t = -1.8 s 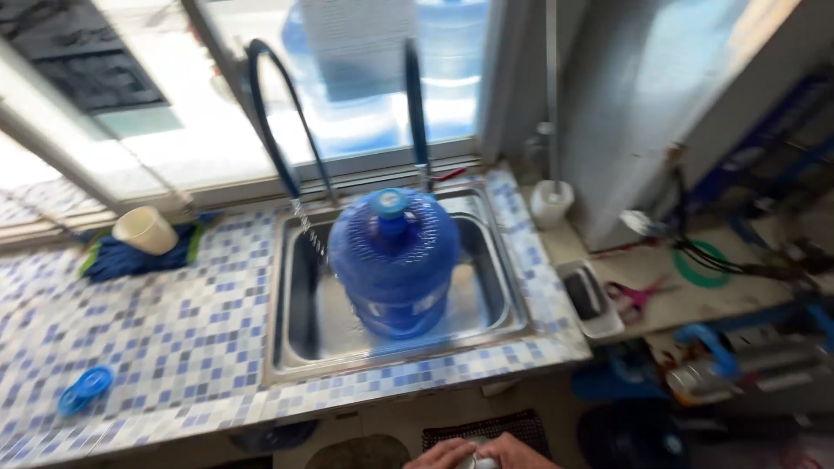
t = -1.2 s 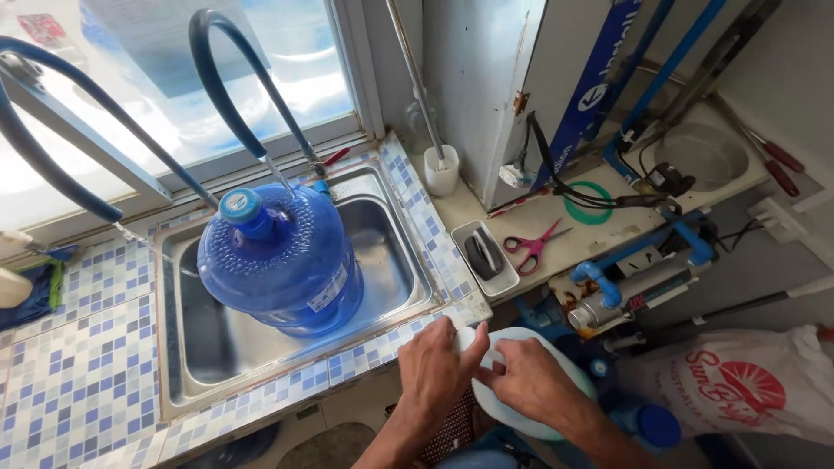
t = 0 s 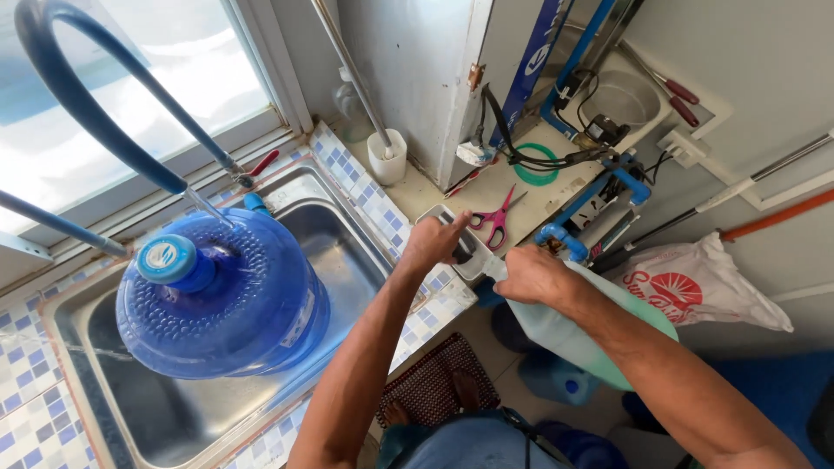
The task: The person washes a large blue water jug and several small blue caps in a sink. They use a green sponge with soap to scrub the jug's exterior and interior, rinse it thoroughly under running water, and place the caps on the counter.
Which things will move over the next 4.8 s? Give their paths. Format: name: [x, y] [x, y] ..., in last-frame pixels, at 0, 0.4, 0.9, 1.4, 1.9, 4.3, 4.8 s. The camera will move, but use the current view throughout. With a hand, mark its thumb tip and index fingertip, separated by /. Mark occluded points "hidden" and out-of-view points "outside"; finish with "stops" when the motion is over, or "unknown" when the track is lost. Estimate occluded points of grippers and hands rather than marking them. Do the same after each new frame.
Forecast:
plastic jug of green soap: [586, 319] [588, 316] [589, 306] [573, 316] [542, 321] hidden hidden
left hand: [456, 266]/[464, 222] [454, 200]/[448, 226] [454, 197]/[450, 224] [454, 199]/[447, 225] [468, 231]/[450, 225] unknown
right hand: [496, 282]/[524, 287] [493, 279]/[509, 286] [491, 270]/[498, 270] [493, 272]/[506, 278] [491, 269]/[517, 279] unknown

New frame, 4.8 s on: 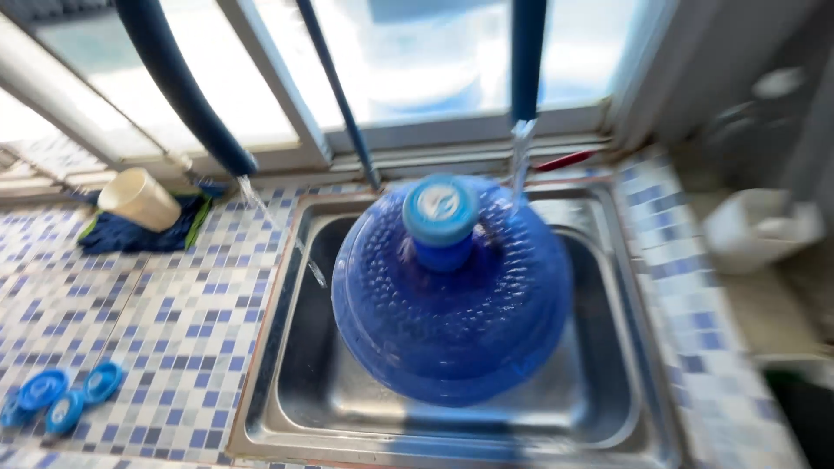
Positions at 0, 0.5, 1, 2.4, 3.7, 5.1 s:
large blue water jug: [451, 289] [451, 289] [451, 289] [424, 299] [436, 308] [347, 247]
blue jug cap with white label: [439, 208] [439, 208] [439, 208] [412, 161] hidden hidden

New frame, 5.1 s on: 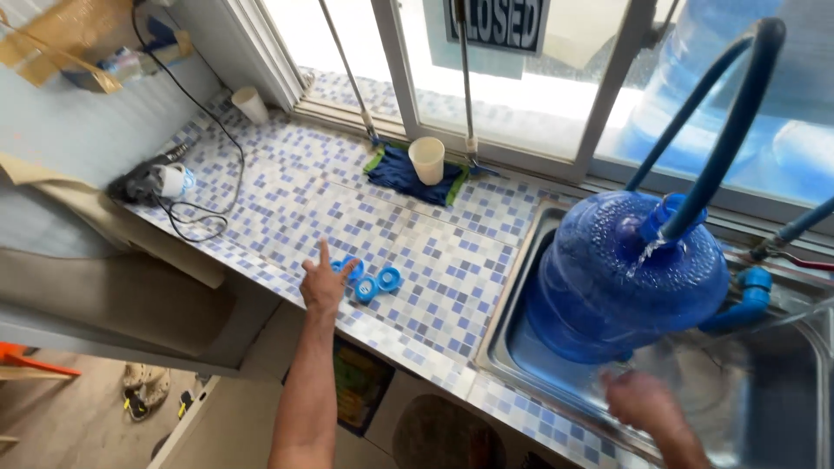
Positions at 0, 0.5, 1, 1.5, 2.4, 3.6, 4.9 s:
bunch of small blue caps: [367, 280] [359, 281] [352, 292] [674, 378] [802, 301] [782, 284] hidden
left hand: [357, 261]/[320, 239] [360, 272]/[341, 269] [353, 278]/[348, 298] [615, 358]/[631, 389] [830, 311]/[823, 279] [832, 295]/[775, 269] [298, 193]/[267, 191]
right hand: [600, 369]/[611, 411] [365, 304]/[360, 276] [380, 303]/[370, 287] [725, 334]/[709, 323] [775, 260]/[761, 259] outside/[823, 281] unknown

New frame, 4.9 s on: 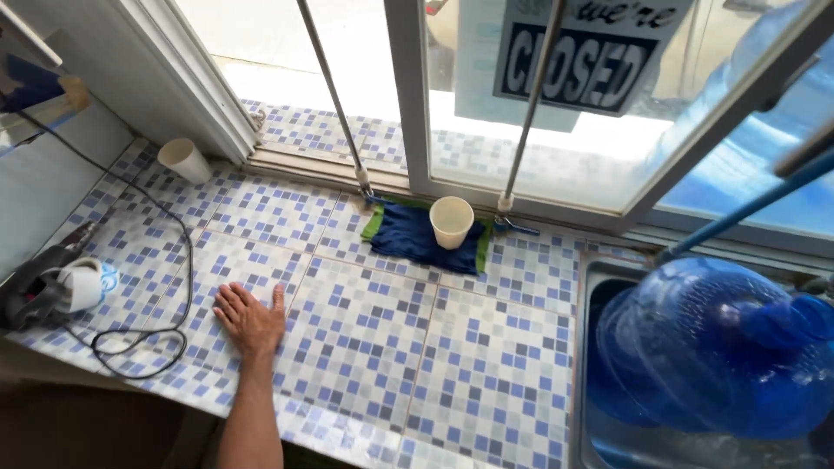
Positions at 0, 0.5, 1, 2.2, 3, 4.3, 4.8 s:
bunch of small blue caps: hidden hidden hidden outside [821, 345] hidden hidden
left hand: [283, 285]/[236, 287] [289, 191]/[272, 177] [347, 268]/[349, 239] [781, 367]/[788, 363] [789, 466]/[773, 451] [315, 241]/[286, 241] [330, 207]/[327, 188]

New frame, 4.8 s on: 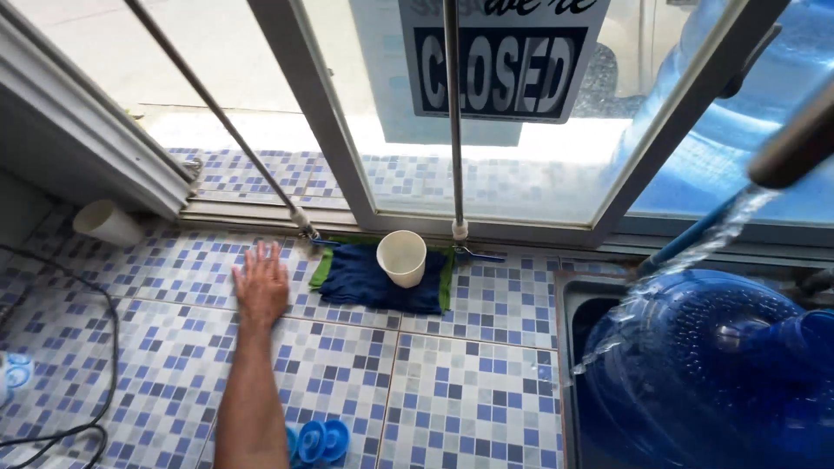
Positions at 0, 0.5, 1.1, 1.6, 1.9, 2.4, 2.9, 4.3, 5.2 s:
left hand: [273, 266]/[268, 245] [379, 340]/[349, 320] outside outside outside outside outside outside outside/[296, 458]

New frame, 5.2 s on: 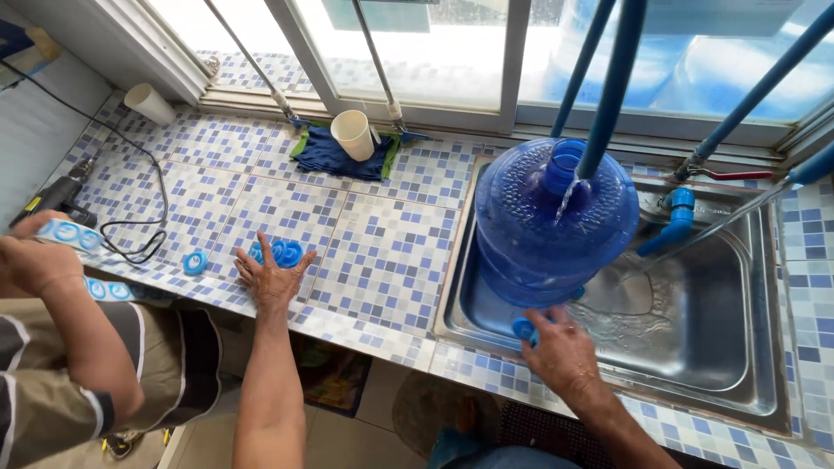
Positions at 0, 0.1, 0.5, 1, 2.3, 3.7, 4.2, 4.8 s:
bunch of small blue caps: [525, 331] [500, 326] [361, 225] [270, 251] stops
bunch of small blue caps: [276, 253] [281, 252] [370, 263] [379, 268] [370, 270] [646, 358] [723, 397] [696, 241]
left hand: [314, 255]/[260, 233] [312, 248]/[273, 233] [383, 265]/[372, 260] [397, 268]/[387, 252] [327, 259]/[319, 244] [403, 267]/[365, 258] [414, 222]/[393, 198] [658, 335]/[658, 327]
right hand: [522, 344]/[524, 318] [496, 338]/[495, 309] [333, 245]/[347, 218] [315, 221]/[337, 209] [402, 298]/[403, 279] [644, 333]/[645, 321] [734, 367]/[718, 363] [701, 220]/[694, 230]

